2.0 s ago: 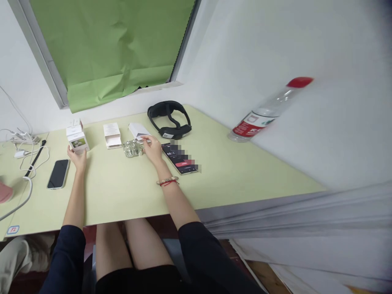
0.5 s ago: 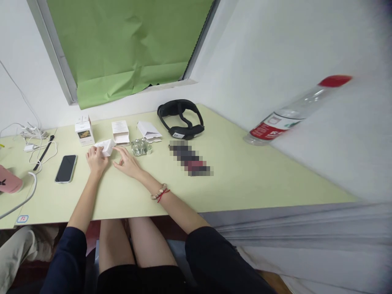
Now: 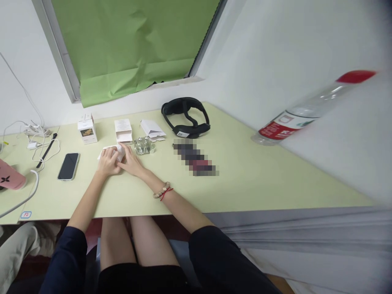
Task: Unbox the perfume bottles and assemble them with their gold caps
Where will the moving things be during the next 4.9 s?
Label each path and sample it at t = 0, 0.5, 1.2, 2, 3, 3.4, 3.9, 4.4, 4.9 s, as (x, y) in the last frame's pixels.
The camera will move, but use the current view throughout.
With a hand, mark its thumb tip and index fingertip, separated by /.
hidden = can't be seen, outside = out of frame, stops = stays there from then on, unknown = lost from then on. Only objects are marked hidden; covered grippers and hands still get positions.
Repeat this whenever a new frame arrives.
left hand: (118, 163)/(120, 155) (120, 157)/(116, 143) (121, 156)/(115, 142) (117, 156)/(110, 143) (115, 154)/(112, 148) (113, 154)/(113, 154) (110, 154)/(112, 157) (112, 152)/(110, 153) (119, 161)/(122, 154)
right hand: (115, 161)/(118, 142) (113, 159)/(116, 143) (117, 156)/(116, 142) (121, 148)/(119, 139) (119, 155)/(116, 150) (121, 157)/(116, 150) (124, 154)/(121, 147) (118, 156)/(116, 154) (116, 161)/(118, 158)

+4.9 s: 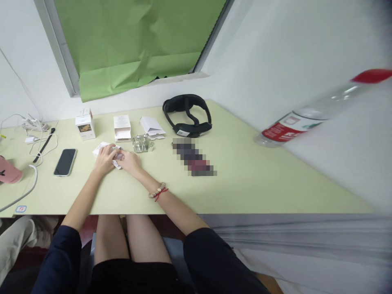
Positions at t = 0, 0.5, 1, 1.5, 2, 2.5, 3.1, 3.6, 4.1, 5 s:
small white perfume box: (107, 153) (107, 151) (109, 150) (109, 150) (110, 151) (108, 150) (107, 149) (101, 147) (94, 146) (87, 148)
clear glass perfume bottle: hidden hidden hidden (119, 156) (118, 158) (118, 156) (117, 156) (112, 156) (111, 154) (128, 151)
small gold bottle cap: hidden hidden hidden hidden hidden hidden hidden (122, 159) (123, 151) (131, 140)
left hand: (116, 158)/(119, 151) (112, 152)/(115, 147) (118, 161)/(120, 146) (114, 156)/(115, 146) (113, 155)/(113, 145) (111, 153)/(109, 143) (110, 153)/(108, 144) (104, 151)/(101, 143) (115, 154)/(114, 146) (112, 153)/(113, 143)
right hand: (113, 158)/(115, 154) (112, 154)/(114, 155) (117, 158)/(118, 155) (116, 161)/(118, 159) (117, 164)/(123, 161) (117, 165)/(125, 161) (121, 165)/(126, 162) (122, 165)/(126, 162) (120, 153)/(126, 152) (130, 141)/(128, 139)

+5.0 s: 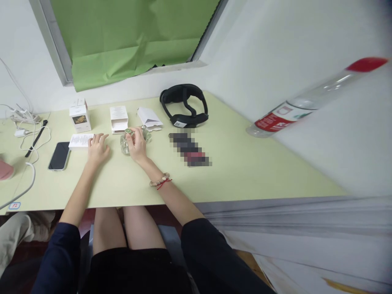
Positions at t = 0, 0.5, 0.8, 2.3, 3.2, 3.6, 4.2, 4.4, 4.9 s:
small gold bottle cap: (129, 132) (125, 135) (125, 134) (125, 135) (126, 131) (126, 128) (130, 126) (145, 120) (157, 125)
left hand: (108, 146)/(110, 136) (122, 154)/(119, 151) (125, 154)/(119, 151) (123, 151)/(119, 147) (121, 147)/(119, 137) (121, 147)/(119, 138) (122, 147)/(116, 139) (123, 148)/(119, 147) (125, 150)/(127, 145)
right hand: (128, 133)/(125, 131) (122, 136)/(122, 134) (121, 136)/(123, 135) (122, 135)/(122, 129) (124, 134)/(122, 125) (122, 133)/(124, 127) (126, 128)/(129, 121) (140, 121)/(143, 115) (155, 124)/(156, 119)

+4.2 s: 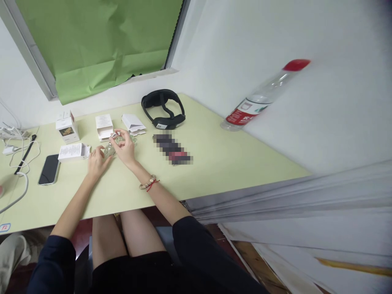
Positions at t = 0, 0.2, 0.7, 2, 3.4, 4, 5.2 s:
small white perfume box: (71, 151) (71, 151) (71, 151) (71, 151) (71, 151) (71, 151) (88, 160)
small gold bottle cap: (115, 136) (128, 129) (141, 131) (141, 132) (136, 142) (135, 144) (135, 147)
left hand: (111, 156)/(104, 149) (112, 157)/(108, 156) (113, 158)/(115, 153) (112, 161)/(115, 152) (111, 161)/(115, 154) (106, 158)/(109, 152) (83, 153)/(83, 149)
right hand: (111, 138)/(113, 131) (123, 130)/(126, 124) (139, 131)/(140, 126) (138, 129)/(136, 130) (136, 136)/(141, 131) (138, 136)/(144, 129) (101, 162)/(97, 160)

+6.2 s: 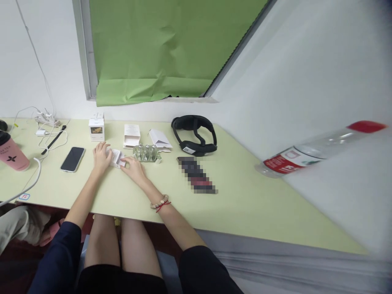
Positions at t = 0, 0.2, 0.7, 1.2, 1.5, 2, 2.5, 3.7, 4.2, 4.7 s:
small white perfume box: (115, 157) (114, 159) (114, 161) (111, 159) (111, 158) (107, 157) (110, 155) (110, 159) (108, 160) (102, 150)
folded white paper insert: hidden hidden hidden hidden hidden hidden hidden (121, 161) (120, 162) (128, 150)
left hand: (109, 151)/(111, 146) (115, 155)/(115, 149) (115, 152)/(115, 154) (108, 148)/(110, 152) (107, 147)/(109, 152) (103, 145)/(107, 150) (104, 143)/(109, 147) (107, 144)/(108, 151) (103, 142)/(107, 148) (97, 142)/(101, 144)
right hand: (121, 166)/(119, 161) (118, 168)/(119, 160) (118, 171)/(119, 161) (117, 169)/(120, 156) (118, 165)/(122, 149) (123, 161)/(120, 155) (122, 157)/(117, 155) (119, 161)/(123, 157) (120, 162)/(123, 164) (137, 144)/(132, 146)

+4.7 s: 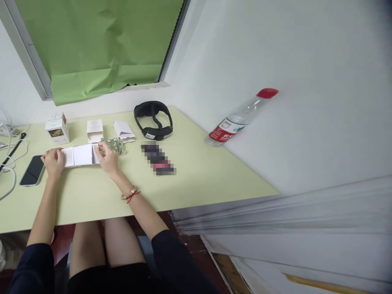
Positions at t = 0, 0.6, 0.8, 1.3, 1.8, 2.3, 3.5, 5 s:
small white perfume box: (66, 158) (73, 161) (75, 164) (81, 165) (82, 164) (78, 168) (86, 140) (80, 146)
folded white paper insert: (86, 154) (123, 120) (131, 128) (121, 130) stops
left hand: (58, 151)/(64, 151) (62, 153)/(66, 153) (66, 153)/(70, 154) (72, 154)/(77, 155) (68, 154)/(74, 154) (63, 155)/(70, 157) (93, 159)/(93, 156) (69, 150)/(70, 154)
right hand: (95, 147)/(93, 148) (136, 132)/(139, 128) (138, 135)/(143, 131) (134, 139)/(134, 136) (133, 135)/(126, 137) (84, 167)/(85, 160) (89, 154)/(92, 146) (88, 169)/(86, 169)

